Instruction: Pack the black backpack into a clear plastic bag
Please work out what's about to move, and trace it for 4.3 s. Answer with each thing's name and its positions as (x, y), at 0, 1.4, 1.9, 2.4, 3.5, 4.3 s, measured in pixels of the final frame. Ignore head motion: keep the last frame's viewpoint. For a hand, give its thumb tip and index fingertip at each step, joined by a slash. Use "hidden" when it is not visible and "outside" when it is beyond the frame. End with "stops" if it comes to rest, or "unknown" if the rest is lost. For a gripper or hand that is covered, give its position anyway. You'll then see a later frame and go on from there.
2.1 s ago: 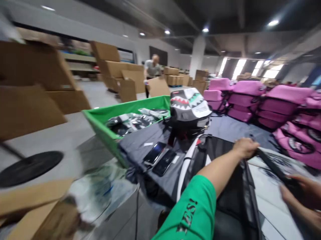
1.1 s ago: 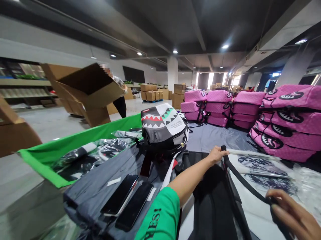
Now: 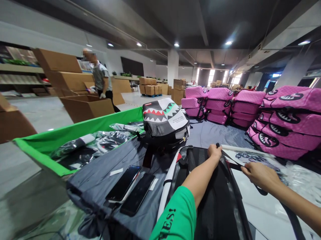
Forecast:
black backpack with white trim: (213, 200) (215, 202) (219, 204) (214, 202) (216, 198) (207, 197)
left hand: (222, 147)/(221, 150) (236, 172)/(236, 172) (235, 157)/(236, 159) (231, 157)/(231, 159) (218, 157)/(218, 158) unknown

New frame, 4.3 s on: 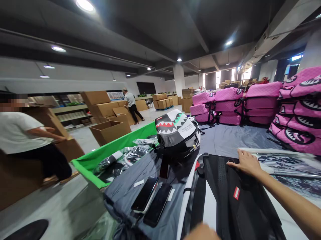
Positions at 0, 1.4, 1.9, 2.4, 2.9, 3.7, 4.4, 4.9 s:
black backpack with white trim: (228, 207) (226, 214) (232, 205) (233, 208) (231, 212) (229, 209) (233, 226) (233, 214)
right hand: (226, 161)/(234, 154) (228, 170)/(232, 171) (245, 174)/(237, 165) (234, 189)/(228, 179) (227, 203)/(221, 193) outside (234, 192)/(230, 183) (279, 199)/(286, 207)

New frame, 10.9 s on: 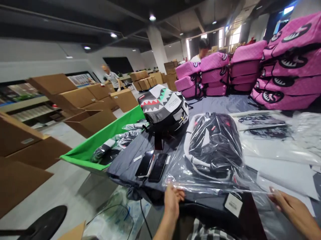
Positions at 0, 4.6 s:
clear plastic bag: (215, 155) (201, 146)
left hand: (171, 177)/(179, 184) (175, 181)/(172, 188)

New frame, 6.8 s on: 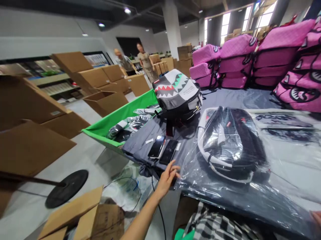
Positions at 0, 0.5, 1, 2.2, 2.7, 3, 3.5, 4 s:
clear plastic bag: (232, 155) (231, 152) (234, 150) (232, 150) (226, 149) (228, 150) (231, 150) (229, 146)
strip of clear tape: hidden hidden hidden hidden outside outside (290, 195) (242, 154)
left hand: (177, 170)/(179, 162) (180, 167)/(186, 166) (190, 151)/(188, 150) (230, 165)/(225, 168) stops

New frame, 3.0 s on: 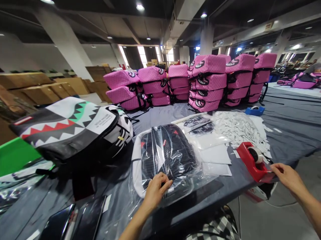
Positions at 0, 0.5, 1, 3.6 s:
strip of clear tape: (267, 167) (208, 176) (178, 163) hidden
left hand: (173, 179)/(168, 189) (172, 180)/(170, 187) (173, 180)/(169, 186) (152, 188)/(148, 192)
right hand: (274, 167)/(274, 171) (211, 179)/(215, 186) (184, 171)/(186, 162) unknown

